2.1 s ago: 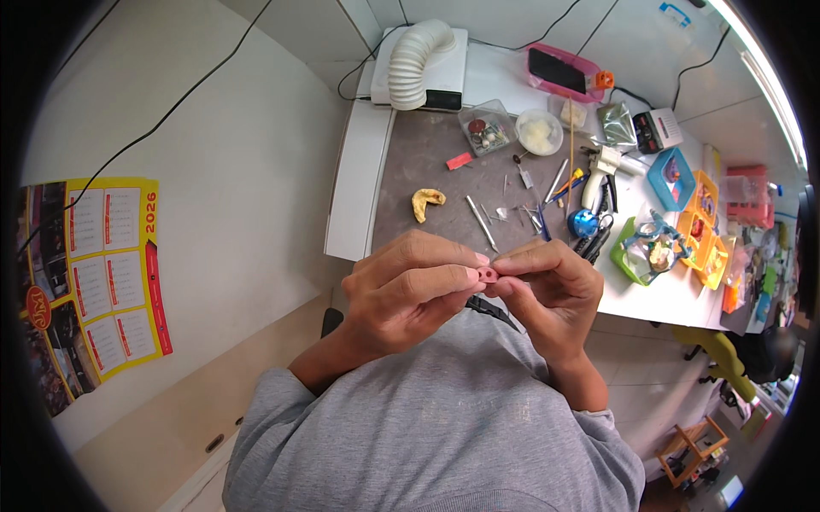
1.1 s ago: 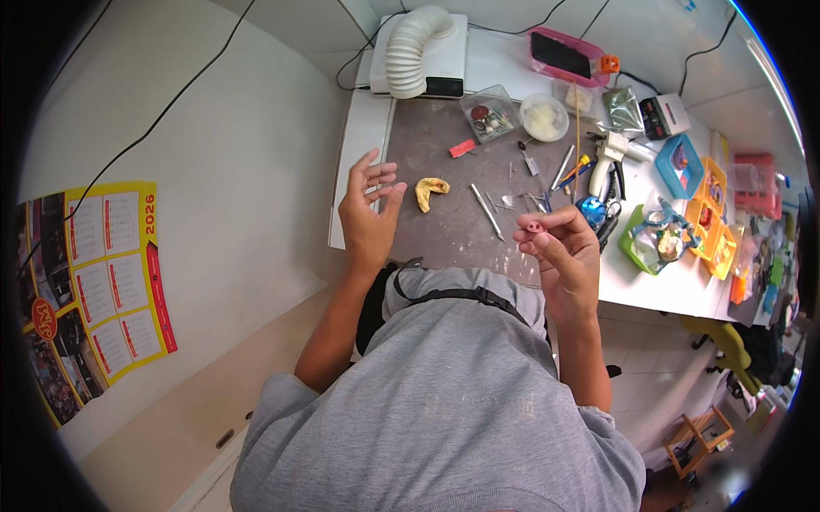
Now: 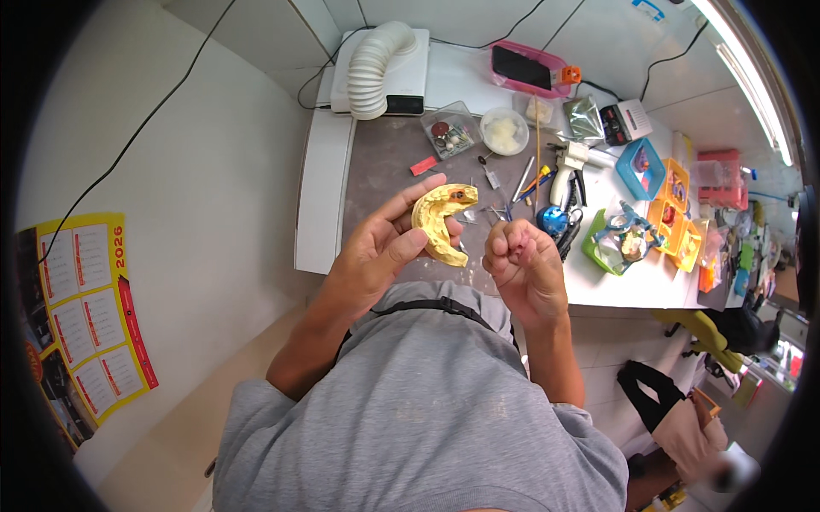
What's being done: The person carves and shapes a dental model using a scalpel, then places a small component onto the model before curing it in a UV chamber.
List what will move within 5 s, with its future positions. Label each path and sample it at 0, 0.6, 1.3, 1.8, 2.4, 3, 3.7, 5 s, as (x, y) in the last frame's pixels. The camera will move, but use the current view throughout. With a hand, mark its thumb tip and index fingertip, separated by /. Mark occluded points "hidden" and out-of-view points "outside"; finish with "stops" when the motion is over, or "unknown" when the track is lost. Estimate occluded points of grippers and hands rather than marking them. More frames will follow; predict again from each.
small pink dental component: (520, 251) (499, 229) (487, 237) (485, 238) (482, 237) (481, 240) hidden hidden
yellow dental arch model: (432, 219) (448, 261) (450, 270) (460, 263) (466, 243) (470, 246) (470, 249) (458, 294)
left hand: (426, 230)/(440, 182) (456, 274)/(461, 209) (462, 289)/(464, 218) (461, 286)/(465, 211) (459, 277)/(451, 200) (465, 282)/(454, 203) (457, 282)/(455, 205) (431, 278)/(478, 235)
right hand: (532, 244)/(510, 243) (488, 241)/(501, 217) (477, 250)/(486, 227) (483, 246)/(487, 212) (496, 245)/(492, 225) (499, 236)/(488, 231) (482, 245)/(477, 247) (486, 274)/(488, 247)

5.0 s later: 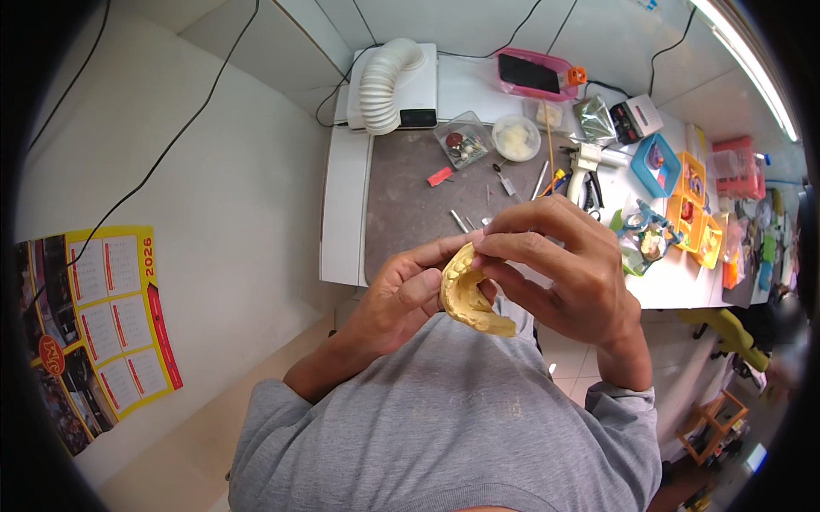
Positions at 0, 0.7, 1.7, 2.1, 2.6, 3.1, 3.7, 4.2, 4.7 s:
small pink dental component: hidden hidden hidden hidden hidden (556, 232) (545, 223) outside hidden
yellow dental arch model: (461, 292) (460, 286) (468, 275) (463, 272) (460, 283) (439, 283) (424, 246) (408, 227) (411, 231)
left hand: (438, 279)/(484, 237) (439, 241)/(482, 238) (444, 229)/(475, 241) (446, 226)/(480, 233) (447, 243)/(487, 222) (418, 234)/(481, 229) (406, 221)/(451, 210) (416, 215)/(426, 208) (427, 229)/(424, 219)
right hand: (489, 273)/(487, 246) (490, 255)/(497, 241) (496, 249)/(496, 236) (498, 246)/(499, 233) (503, 247)/(505, 234) (545, 247)/(553, 212) (555, 223)/(537, 188) outside unknown

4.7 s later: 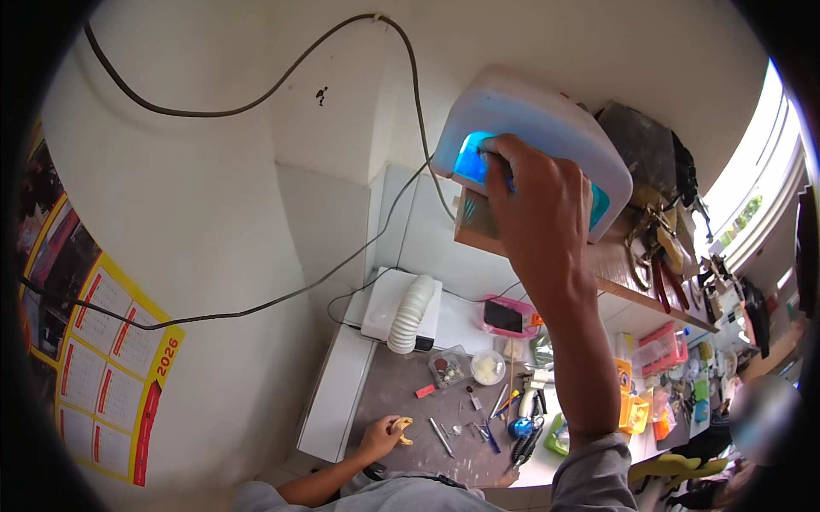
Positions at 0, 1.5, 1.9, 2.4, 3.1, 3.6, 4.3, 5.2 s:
left hand: (402, 428)/(399, 419) (376, 319)/(379, 308) (431, 173)/(418, 139) (431, 183)/(448, 160) (404, 208)/(422, 173) (399, 204)/(404, 189) (404, 193)/(422, 178) (404, 194)/(422, 182)
right hand: (496, 161)/(499, 159) (484, 187)/(474, 168) (477, 200)/(472, 182) (463, 204)/(463, 195) (458, 209)/(467, 192) (455, 208)/(465, 191) (459, 208)/(470, 197) (468, 194)/(478, 192)

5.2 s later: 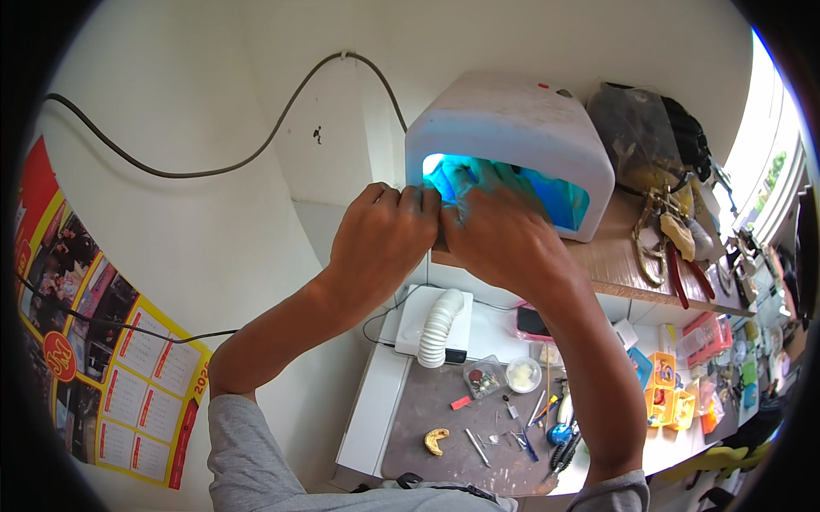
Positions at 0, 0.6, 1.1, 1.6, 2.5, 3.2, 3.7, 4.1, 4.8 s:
left hand: (397, 219)/(410, 206) (396, 216)/(406, 206) (398, 212)/(413, 195) (303, 294)/(306, 268) (400, 478)/(414, 471) (353, 495)/(350, 481) (338, 498)/(328, 483) (361, 497)/(355, 487) (388, 506)/(394, 509)
right hand: (453, 212)/(466, 207) (455, 210)/(468, 207) (466, 230)/(468, 210) (505, 460)/(504, 452) outside outside outside outside outside

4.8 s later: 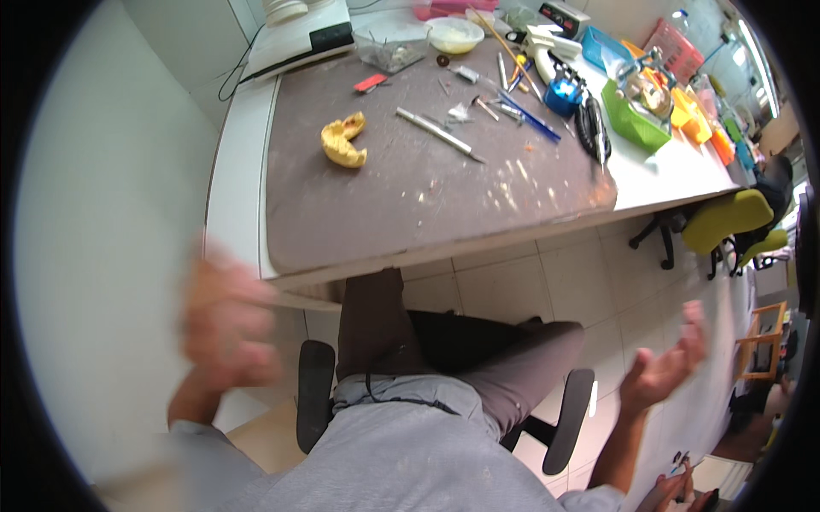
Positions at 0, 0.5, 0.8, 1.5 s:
right hand: (644, 353)/(683, 332) (714, 267)/(782, 217) unknown

